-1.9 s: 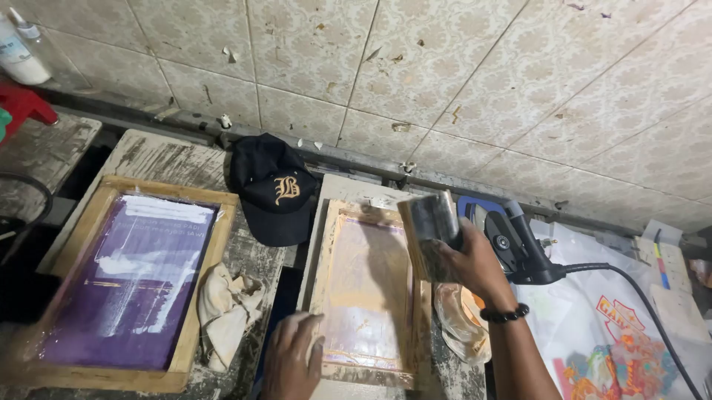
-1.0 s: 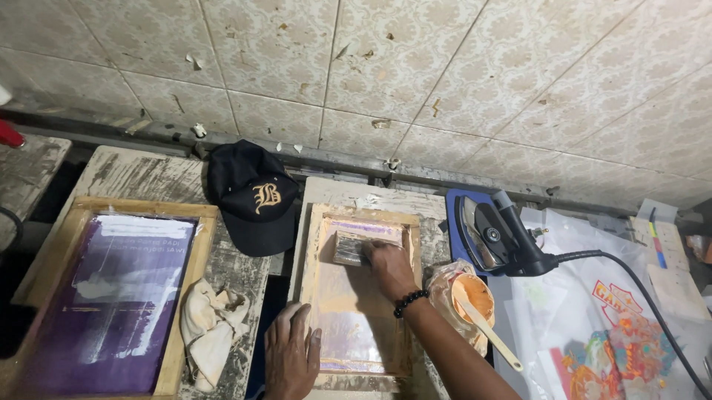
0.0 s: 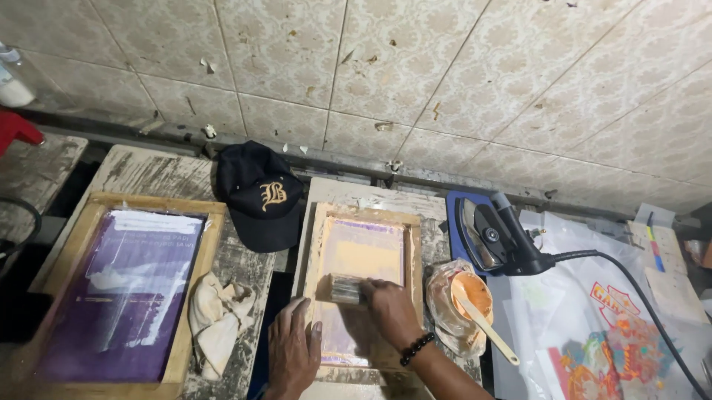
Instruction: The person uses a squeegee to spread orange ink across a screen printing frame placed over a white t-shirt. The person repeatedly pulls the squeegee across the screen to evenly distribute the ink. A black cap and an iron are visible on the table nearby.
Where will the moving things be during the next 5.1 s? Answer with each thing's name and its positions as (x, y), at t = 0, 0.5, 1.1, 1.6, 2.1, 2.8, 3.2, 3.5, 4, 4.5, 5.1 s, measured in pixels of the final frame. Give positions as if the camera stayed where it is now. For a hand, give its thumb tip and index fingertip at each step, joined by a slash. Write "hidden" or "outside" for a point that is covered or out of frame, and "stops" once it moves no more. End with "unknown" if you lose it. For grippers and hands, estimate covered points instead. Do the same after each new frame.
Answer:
ink-stained squeegee: (353, 290) (356, 251) (359, 262) (356, 235) (348, 313) (361, 240) (347, 305) (360, 259) (361, 241) (345, 314) (352, 301)
right hand: (365, 297)/(362, 291) (370, 244)/(369, 263) (364, 262)/(357, 264) (372, 240)/(366, 231) (360, 313)/(364, 318) (381, 246)/(376, 249) (357, 302)/(363, 311) (371, 268)/(367, 255) (384, 244)/(377, 250) (362, 314)/(366, 316) (366, 302)/(365, 302)

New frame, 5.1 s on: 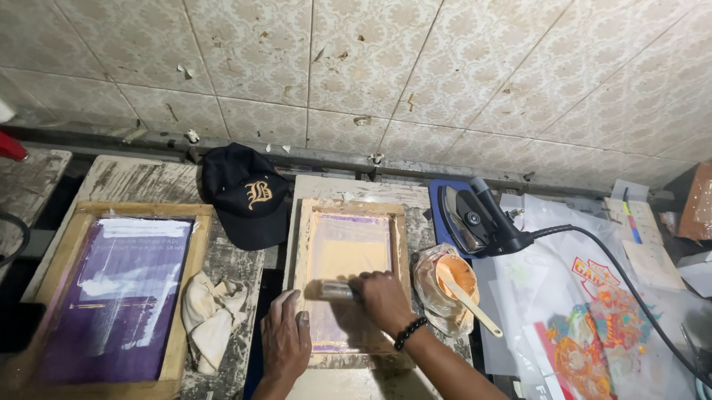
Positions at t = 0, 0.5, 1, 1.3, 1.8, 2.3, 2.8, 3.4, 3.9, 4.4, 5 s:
ink-stained squeegee: (340, 290) (341, 265) (375, 289) (398, 302) (392, 308) (394, 306) (407, 281) (394, 309) (391, 311) (348, 242) (345, 230)
left hand: (302, 313)/(300, 292) (299, 313)/(300, 293) (301, 317)/(291, 291) (308, 320)/(286, 289) (306, 325)/(288, 292) (301, 311)/(291, 289) (298, 284)/(292, 261) (296, 316)/(292, 295) (295, 324)/(292, 304) stops
right hand: (354, 289)/(353, 290) (354, 261)/(356, 264) (376, 300)/(384, 279) (394, 302)/(427, 273) (391, 310)/(407, 325) (396, 305)/(423, 275) (406, 285)/(426, 293) (397, 307)/(422, 279) (391, 310)/(414, 301) (373, 246)/(365, 244) (365, 227)/(361, 234)

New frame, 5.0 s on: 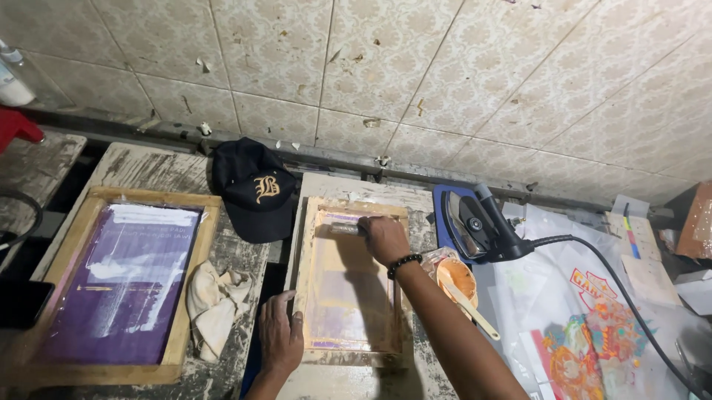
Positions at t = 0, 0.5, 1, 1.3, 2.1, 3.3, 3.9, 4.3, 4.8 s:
ink-stained squeegee: (349, 227) (348, 274) (349, 269) (349, 230) (351, 276) (351, 260) (344, 252) (350, 279) (345, 266)
right hand: (368, 225)/(364, 231) (373, 278)/(365, 279) (372, 272)/(367, 270) (367, 231)/(366, 235) (352, 271)/(350, 272) (352, 262)/(352, 262) (361, 251)/(359, 251) (371, 285)/(368, 287) (368, 266)/(360, 268)

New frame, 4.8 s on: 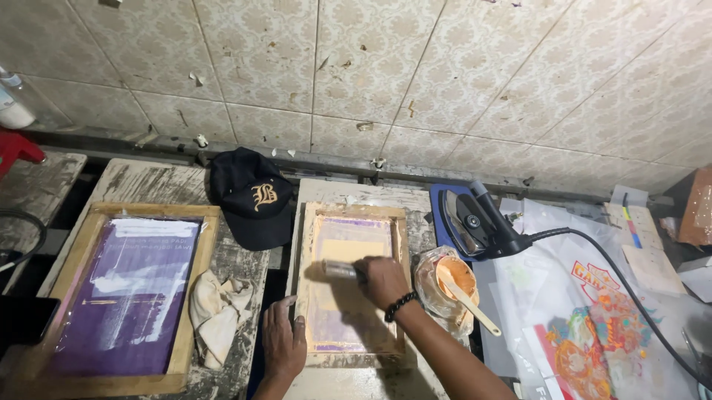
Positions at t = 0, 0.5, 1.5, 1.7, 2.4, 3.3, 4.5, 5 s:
ink-stained squeegee: (343, 270) (339, 272) (394, 311) (395, 311) (405, 300) (398, 310) (365, 242) (350, 294)
left hand: (300, 318)/(296, 299) (299, 319)/(295, 299) (305, 320)/(290, 297) (302, 320)/(289, 297) (307, 305)/(290, 287) (308, 323)/(294, 298) (318, 339)/(297, 303) (320, 339)/(298, 302)
right hand: (365, 269)/(358, 272) (350, 272)/(351, 269) (394, 312)/(403, 304) (394, 328)/(404, 329) (408, 316)/(415, 324) (404, 330)/(407, 334) (380, 258)/(378, 248) (363, 303)/(357, 288)

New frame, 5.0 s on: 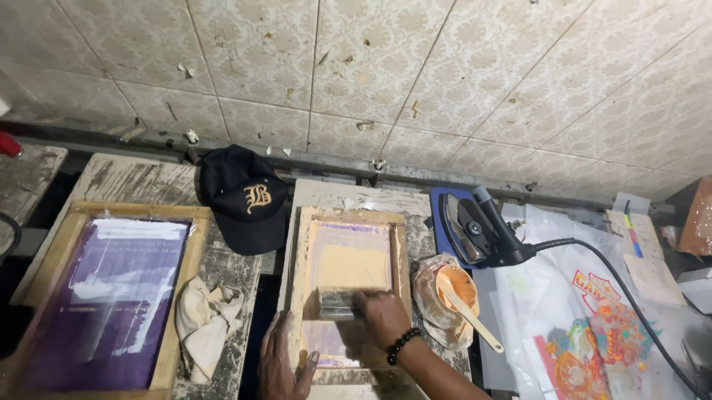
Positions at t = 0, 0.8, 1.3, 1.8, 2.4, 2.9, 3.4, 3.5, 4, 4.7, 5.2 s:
ink-stained squeegee: (345, 302) (342, 309) (342, 302) (346, 260) (346, 275) (341, 242) (343, 293) (345, 259) (345, 263) (346, 298) (346, 298)
right hand: (358, 311)/(352, 296) (365, 304)/(363, 310) (364, 303)/(363, 303) (359, 262)/(363, 271) (345, 328)/(346, 278) (355, 242)/(356, 245) (366, 288)/(362, 292) (364, 260)/(358, 262) (371, 263)/(365, 271) (370, 292)/(367, 297) (373, 296)/(367, 302)

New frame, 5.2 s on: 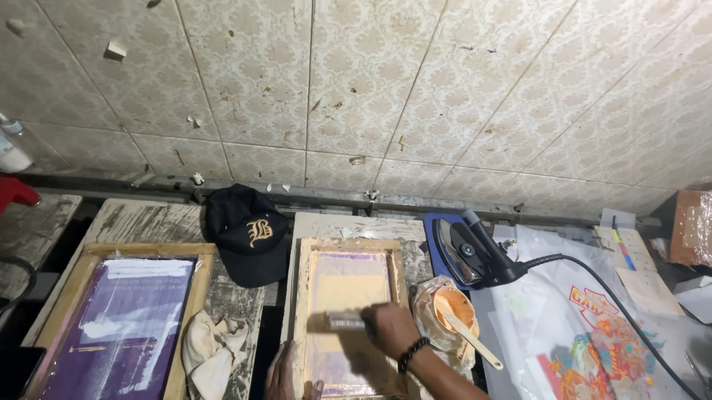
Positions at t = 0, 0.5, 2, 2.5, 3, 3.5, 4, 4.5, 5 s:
ink-stained squeegee: (347, 323) (347, 305) (334, 310) (348, 298) (347, 308) (347, 293) (364, 341) (382, 322) (375, 314)
right hand: (373, 321)/(369, 326) (366, 303)/(365, 305) (344, 315)/(349, 309) (370, 291)/(362, 294) (369, 304)/(363, 312) (363, 292)/(366, 295) (388, 359)/(378, 345) (388, 333)/(412, 310) (381, 324)/(404, 305)

